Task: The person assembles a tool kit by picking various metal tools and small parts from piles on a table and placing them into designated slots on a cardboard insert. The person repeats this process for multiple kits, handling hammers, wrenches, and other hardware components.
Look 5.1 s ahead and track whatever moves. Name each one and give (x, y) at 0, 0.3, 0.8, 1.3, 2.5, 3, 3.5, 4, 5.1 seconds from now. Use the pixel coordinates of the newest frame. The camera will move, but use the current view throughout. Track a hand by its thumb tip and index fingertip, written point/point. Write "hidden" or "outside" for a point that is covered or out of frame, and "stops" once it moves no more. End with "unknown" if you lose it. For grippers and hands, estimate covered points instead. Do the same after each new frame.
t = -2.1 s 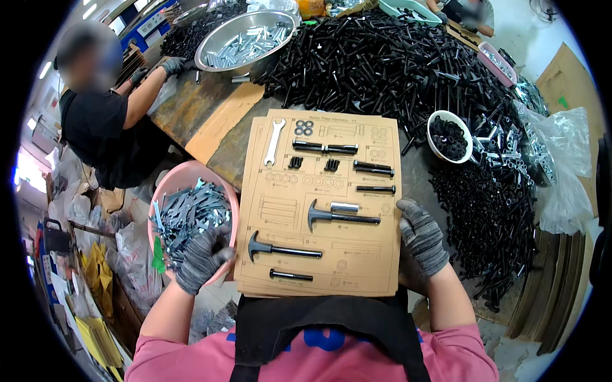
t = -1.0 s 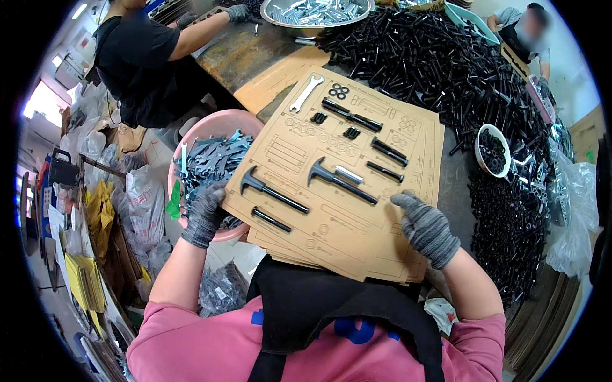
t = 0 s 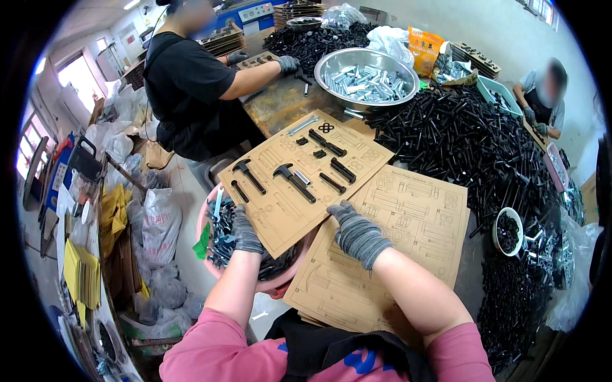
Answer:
cardboard sheet loaded with hardware: (301, 177) (292, 156) (280, 148) (295, 147) stops
stack of printed cardboard sheets: (382, 250) (382, 250) (377, 249) (386, 256) (398, 259) stops
left hand: (241, 202)/(256, 195) (231, 177)/(240, 175) (234, 163)/(233, 162) (348, 195)/(344, 178) (418, 237)/(428, 228) (418, 236)/(429, 229) (416, 234)/(425, 227) (486, 329)/(500, 323) (506, 324)/(509, 320)
right hand: (342, 229)/(334, 209) (366, 237)/(361, 215) (450, 272)/(454, 255) (448, 264)/(456, 250) (507, 282)/(511, 275) (417, 272)/(420, 265) (468, 314)/(473, 306) (474, 365)/(478, 368) (505, 355)/(512, 351)

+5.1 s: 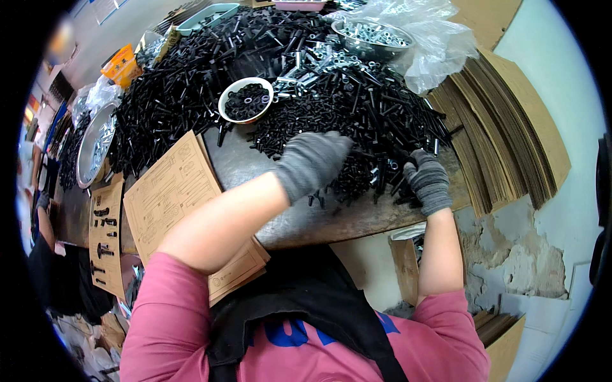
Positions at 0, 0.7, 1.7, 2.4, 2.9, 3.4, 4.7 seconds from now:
black hex bolt: hidden (210, 187) (205, 194) (205, 194) (201, 193) (194, 197) (194, 197)
black hex bolt: hidden (216, 163) (232, 155) (233, 154) (220, 167) (187, 302) (189, 298)
left hand: (335, 155)/(341, 147) (191, 180)/(186, 176) (190, 193)/(189, 180) (191, 192)/(189, 180) (190, 198)/(189, 193) (168, 206)/(166, 199) (166, 211)/(164, 207)
right hand: (410, 163)/(415, 152) (224, 170)/(226, 161) (238, 165)/(239, 160) (239, 166)/(240, 163) (220, 175)/(220, 173) (200, 301)/(195, 293) (270, 79)/(273, 65)

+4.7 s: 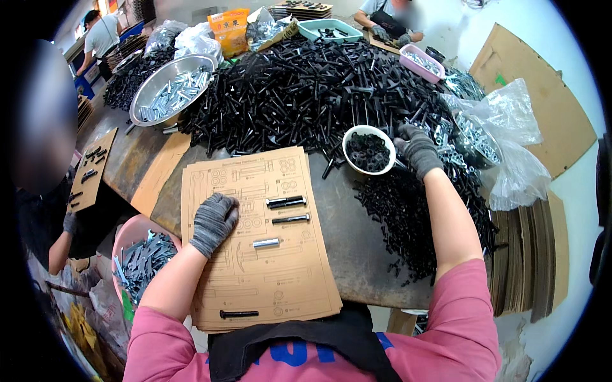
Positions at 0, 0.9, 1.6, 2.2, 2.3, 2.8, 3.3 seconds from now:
black hammer-shaped pin: hidden hidden (349, 94) (263, 262) (260, 260) (268, 252) (258, 258)
black hammer-shaped pin: hidden hidden (355, 94) (264, 266) (262, 265) (337, 239) (252, 266)
left hand: (236, 211)/(234, 205) (237, 215)/(236, 209) (238, 212)/(236, 207) (234, 207)/(234, 199) (231, 213)/(231, 203) (251, 259)/(252, 248) (231, 275)/(229, 254)
right hand: (393, 141)/(399, 128) (344, 109)/(343, 100) (343, 100)/(345, 96) (268, 263)/(270, 254) (266, 263)/(269, 255) (325, 234)/(322, 231) (264, 271)/(256, 258)

